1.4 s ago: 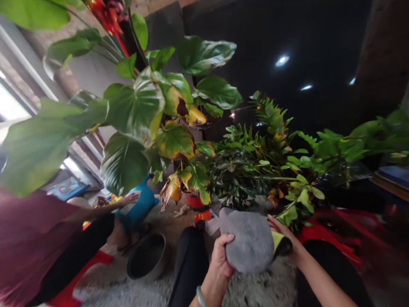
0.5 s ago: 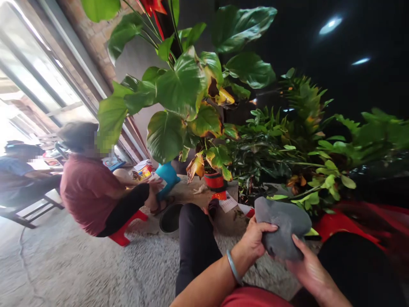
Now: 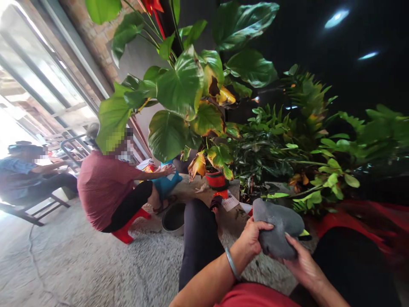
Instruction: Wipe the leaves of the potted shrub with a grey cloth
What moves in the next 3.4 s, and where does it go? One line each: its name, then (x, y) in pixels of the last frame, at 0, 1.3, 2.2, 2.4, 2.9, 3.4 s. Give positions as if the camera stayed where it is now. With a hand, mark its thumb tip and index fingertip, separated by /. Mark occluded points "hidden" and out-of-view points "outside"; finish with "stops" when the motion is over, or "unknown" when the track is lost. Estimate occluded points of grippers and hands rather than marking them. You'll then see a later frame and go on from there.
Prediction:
grey cloth: (279, 228) (280, 227) (282, 202) (282, 198) (278, 172) (275, 164)
right hand: (280, 233)/(278, 232) (281, 232)/(279, 231) (290, 205)/(285, 202) (276, 203)/(276, 198) (277, 171)/(277, 174) (277, 162)/(274, 167)

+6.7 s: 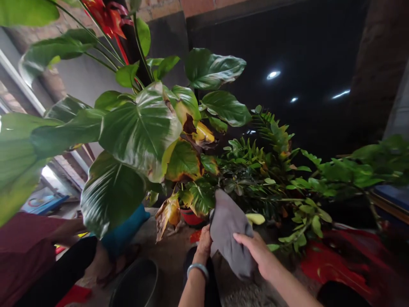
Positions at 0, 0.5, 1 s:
grey cloth: (231, 232) (235, 228) (240, 214)
right hand: (232, 235)/(232, 233) (237, 232)/(237, 231) (246, 222)/(243, 219)

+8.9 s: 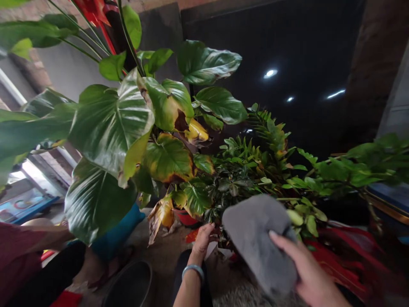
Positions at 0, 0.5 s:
grey cloth: (262, 241) (261, 265)
right hand: (270, 232)/(266, 228) (273, 252)/(270, 255)

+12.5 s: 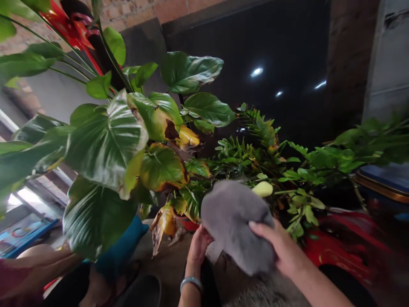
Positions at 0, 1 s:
grey cloth: (238, 225) (264, 259)
right hand: (248, 225)/(245, 220) (273, 243)/(269, 244)

